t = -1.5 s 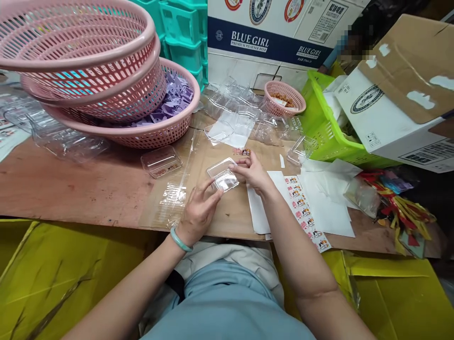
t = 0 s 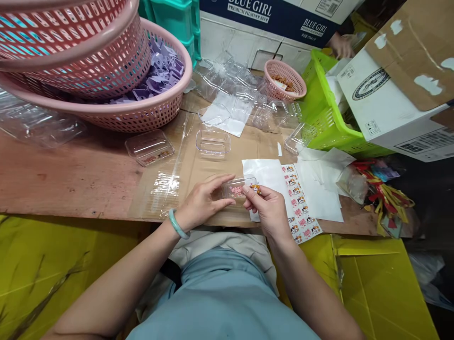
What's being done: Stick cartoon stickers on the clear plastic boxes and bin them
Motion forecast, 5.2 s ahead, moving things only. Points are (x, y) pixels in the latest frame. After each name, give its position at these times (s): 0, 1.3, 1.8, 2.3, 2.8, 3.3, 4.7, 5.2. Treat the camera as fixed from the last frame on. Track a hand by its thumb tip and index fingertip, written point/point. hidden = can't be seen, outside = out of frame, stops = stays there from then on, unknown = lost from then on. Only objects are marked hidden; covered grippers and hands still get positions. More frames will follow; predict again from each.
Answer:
clear plastic box: (238, 190) (237, 187) (238, 186) (237, 190) (155, 163) (158, 169) stops
blank white backing sheet: (265, 179) (265, 179) (265, 179) (265, 179) (265, 179) (271, 192) (339, 175) (329, 187)
left hand: (235, 201)/(237, 176) (237, 189)/(235, 179) (237, 189)/(236, 179) (230, 195)/(231, 184) (151, 176)/(151, 163) (231, 179)/(233, 170) (320, 190)/(336, 186) (286, 216)/(293, 198)
right hand: (244, 186)/(243, 195) (243, 186)/(242, 196) (247, 185)/(250, 196) (253, 184)/(250, 177) (210, 161)/(204, 150) (247, 181)/(258, 158) (364, 201)/(360, 190) (300, 240)/(309, 212)

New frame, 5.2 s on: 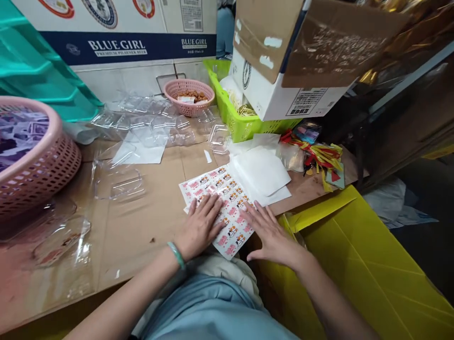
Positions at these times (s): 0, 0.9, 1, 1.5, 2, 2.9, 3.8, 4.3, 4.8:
clear plastic box: (126, 185) (126, 185) (126, 185) (126, 185) (126, 185) (126, 185) (138, 218) (143, 227) (139, 228)
cartoon sticker sheet: (219, 206) (200, 193) (200, 194) (201, 191) (206, 188) (216, 191) stops
cartoon sticker: hidden hidden hidden hidden (232, 199) (167, 182) (139, 195) (129, 229) (124, 233)
left hand: (223, 222)/(226, 200) (176, 221)/(181, 228) (181, 220)/(182, 226) (194, 217)/(195, 220) (200, 215)/(199, 221) (109, 193)/(112, 186) (114, 232)/(118, 211) (120, 249)/(120, 219) (119, 251)/(120, 220)
right hand: (249, 238)/(242, 208) (216, 220)/(203, 212) (205, 228)/(197, 213) (200, 225)/(194, 216) (240, 190)/(238, 192) (156, 185)/(164, 186) (134, 199)/(142, 196) (121, 231)/(132, 233) (116, 235)/(129, 237)

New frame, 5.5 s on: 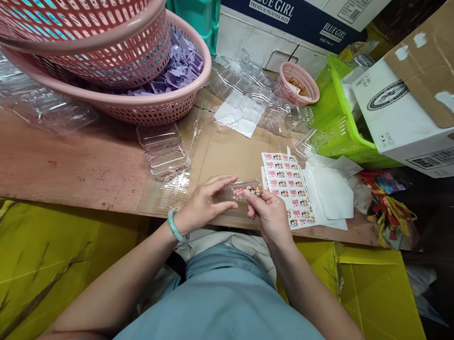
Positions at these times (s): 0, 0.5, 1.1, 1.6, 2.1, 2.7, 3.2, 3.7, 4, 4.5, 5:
clear plastic box: (243, 191) (241, 189) (239, 190) (239, 190) (191, 178) (199, 176) (181, 174) stops
clear plastic box: (228, 113) (228, 113) (228, 113) (228, 113) (228, 113) (232, 133) (248, 181) (250, 174) stops
left hand: (237, 204)/(239, 179) (238, 194)/(238, 181) (238, 196)/(237, 182) (239, 201)/(240, 187) (180, 193)/(195, 181) (212, 190)/(215, 165) (246, 171)/(250, 160) (288, 207)/(277, 209) (289, 209)/(283, 210) (284, 209)/(281, 210) (288, 211)/(285, 210)
right hand: (244, 191)/(245, 199) (243, 190)/(243, 200) (247, 190)/(247, 193) (256, 188)/(258, 180) (211, 183)/(206, 159) (230, 150)/(222, 151) (280, 221)/(286, 204) (283, 217)/(278, 208) (279, 210)/(279, 196) (292, 200)/(284, 193) (285, 206)/(281, 196)

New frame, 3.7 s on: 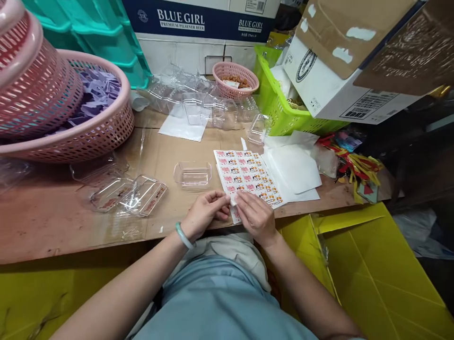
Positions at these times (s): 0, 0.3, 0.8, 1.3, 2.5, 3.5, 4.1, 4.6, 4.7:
cartoon sticker: hidden hidden hidden hidden hidden (246, 183) (215, 190) (233, 172) (224, 174)
left hand: (232, 197)/(229, 201) (234, 198)/(234, 201) (234, 199)/(236, 201) (237, 200)/(240, 199) (237, 193)/(237, 197) (237, 193)/(232, 199) (213, 192)/(218, 195) (184, 169)/(184, 161) (179, 168)/(181, 171)
right hand: (239, 207)/(232, 200) (232, 201)/(227, 188) (242, 187)/(234, 183) (238, 196)/(230, 187) (238, 197)/(232, 187) (253, 178)/(249, 177) (219, 207)/(223, 184) (235, 169)/(238, 169) (227, 167)/(230, 168)

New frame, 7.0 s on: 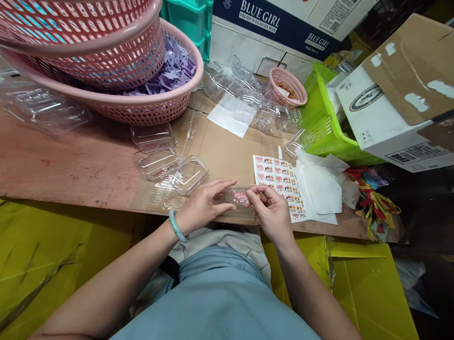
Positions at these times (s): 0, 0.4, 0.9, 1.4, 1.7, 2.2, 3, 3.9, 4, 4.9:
left hand: (236, 205)/(239, 182) (236, 207)/(239, 182) (241, 196)/(238, 186) (242, 198)/(239, 187) (243, 200)/(239, 188) (241, 203)/(237, 191) (236, 201)/(234, 186) (240, 200)/(238, 188) (240, 199)/(236, 187) (246, 204)/(241, 182)
right hand: (248, 192)/(249, 196) (248, 192)/(249, 197) (249, 194)/(245, 195) (255, 195)/(251, 181) (263, 195)/(274, 180) (256, 195)/(254, 185) (255, 197)/(248, 180) (253, 197)/(244, 184) (256, 193)/(245, 185) (260, 195)/(258, 197)

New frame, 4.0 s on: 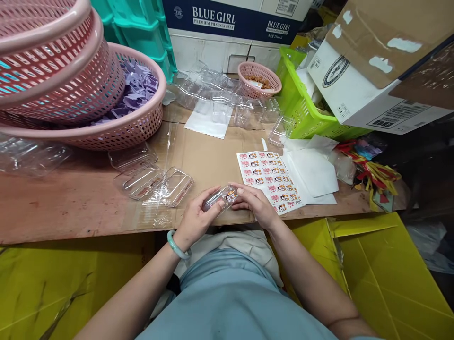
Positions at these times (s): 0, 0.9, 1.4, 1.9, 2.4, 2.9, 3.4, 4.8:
right hand: (239, 190)/(229, 185) (244, 191)/(242, 194) (246, 193)/(247, 193) (243, 190)/(246, 190) (242, 191)/(241, 194) (245, 194)/(249, 184) (238, 195)/(238, 199) (237, 184)/(239, 190)

